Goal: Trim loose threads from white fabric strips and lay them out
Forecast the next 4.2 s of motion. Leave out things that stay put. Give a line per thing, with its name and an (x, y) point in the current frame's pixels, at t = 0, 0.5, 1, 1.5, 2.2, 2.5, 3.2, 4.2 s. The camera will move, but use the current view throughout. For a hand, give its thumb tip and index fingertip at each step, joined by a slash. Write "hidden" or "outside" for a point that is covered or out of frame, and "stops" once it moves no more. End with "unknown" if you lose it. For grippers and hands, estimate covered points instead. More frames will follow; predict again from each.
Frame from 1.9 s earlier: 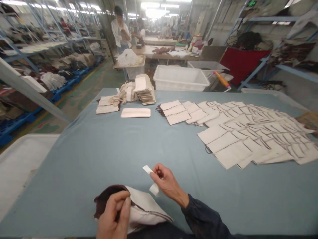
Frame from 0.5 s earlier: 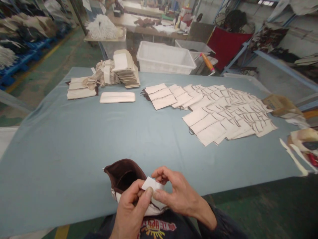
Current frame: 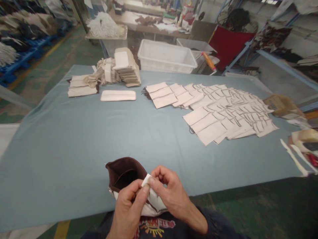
cream fabric pouch with brown lining: (130, 183) (126, 183) (130, 189) (135, 183) (144, 184) (147, 186) (148, 188) (147, 194)
white fabric strip: (151, 189) (152, 191) (152, 193) (174, 192) (171, 170) (172, 173) (172, 171) (173, 170)
left hand: (150, 185)/(153, 196) (148, 187)/(148, 196) (142, 186)/(140, 199) (146, 178)/(150, 176) (159, 185)/(159, 188) (162, 193)/(157, 199) (158, 185)/(151, 194) (152, 180)/(146, 191)
right hand: (148, 179)/(150, 185) (144, 182)/(149, 188) (147, 182)/(151, 189) (174, 151)/(173, 162) (173, 135)/(173, 144) (180, 134)/(181, 139) (186, 133)/(188, 139) (202, 135)/(197, 144)

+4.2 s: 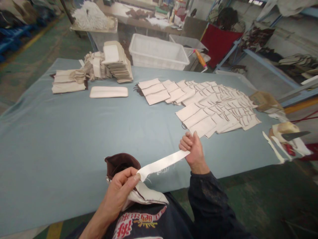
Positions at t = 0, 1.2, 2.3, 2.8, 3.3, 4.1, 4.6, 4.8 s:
cream fabric pouch with brown lining: (138, 187) (132, 182) (121, 178) stops
white fabric strip: (164, 163) (137, 175) (136, 170) (133, 172) stops
left hand: (143, 173)/(138, 185) (130, 167)/(135, 173) (129, 176)/(130, 181) (130, 173)/(132, 175) (129, 173)/(132, 175) (127, 171)/(132, 173) (128, 173)/(129, 174) (128, 172)/(129, 176)
right hand: (192, 129)/(187, 137) (136, 171)/(141, 175) (136, 165)/(140, 171) (132, 167)/(135, 172) (133, 168)/(136, 173) (132, 168)/(135, 172) stops

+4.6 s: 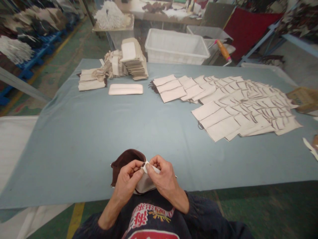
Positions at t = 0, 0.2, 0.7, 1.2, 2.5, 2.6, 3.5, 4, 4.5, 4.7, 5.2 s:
cream fabric pouch with brown lining: (139, 174) (139, 175) (137, 174) (138, 178) (137, 178) (137, 178) (136, 187) (138, 183) stops
white fabric strip: (149, 167) (149, 168) (151, 184) (150, 180) (146, 169) (146, 168) (123, 171) (129, 166) (127, 165) (128, 165) (131, 164)
left hand: (145, 169)/(146, 170) (145, 168)/(146, 172) (146, 172)/(145, 177) (141, 167)/(141, 172) (141, 163)/(140, 172) (142, 163)/(141, 171) (136, 174)/(138, 165) (141, 169)/(141, 162) (140, 169)/(140, 165) (141, 169)/(141, 167) (143, 168)/(144, 166)
right hand: (147, 165)/(150, 169) (147, 165)/(150, 170) (146, 169)/(150, 174) (146, 162)/(152, 173) (151, 172)/(153, 173) (153, 170)/(155, 173) (140, 150)/(141, 151) (145, 172)/(143, 171) (143, 172)/(140, 171) (142, 176)/(142, 176) (142, 174)/(145, 176)

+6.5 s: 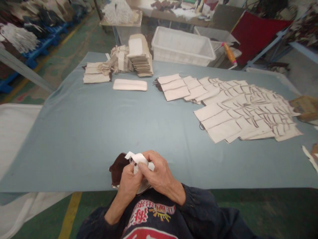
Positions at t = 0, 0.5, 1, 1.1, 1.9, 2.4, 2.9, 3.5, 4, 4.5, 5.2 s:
cream fabric pouch with brown lining: (136, 176) (137, 181) (141, 183) (141, 184) (140, 185) (142, 186) (144, 193) (145, 193) (164, 193) (153, 171) (163, 162)
white fabric strip: (139, 159) (155, 172) (146, 172) (145, 172) (143, 175) (144, 177) (149, 182) (153, 184) hidden hidden hidden
left hand: (147, 165)/(146, 168) (140, 166)/(138, 171) (147, 170)/(144, 170) (144, 170)/(143, 173) (141, 163)/(141, 168) (142, 164)/(144, 170) (143, 171)/(143, 183) (136, 175)/(146, 182) (191, 227)/outside unknown
right hand: (142, 163)/(142, 164) (181, 151)/(176, 157) (144, 174)/(151, 180) (142, 176)/(150, 183) (142, 179)/(150, 184) (145, 182)/(152, 187) (150, 187)/(158, 193) (157, 189)/(165, 196) (169, 162)/(164, 166) (159, 146)/(154, 152) (185, 152)/(185, 147)

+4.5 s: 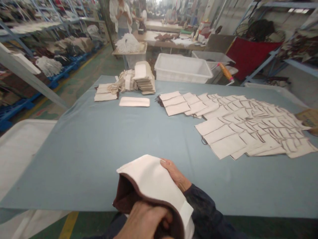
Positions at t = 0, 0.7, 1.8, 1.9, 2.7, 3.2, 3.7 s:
cream fabric pouch with brown lining: (153, 190) (163, 180) (151, 206) (150, 206) (143, 202) (141, 201) (141, 192)
right hand: (160, 162)/(155, 169) (185, 170)/(186, 164) (152, 208)/(156, 206) (151, 207)/(156, 206) (144, 204)/(147, 208) (145, 207)/(148, 213) (151, 201)/(155, 208)

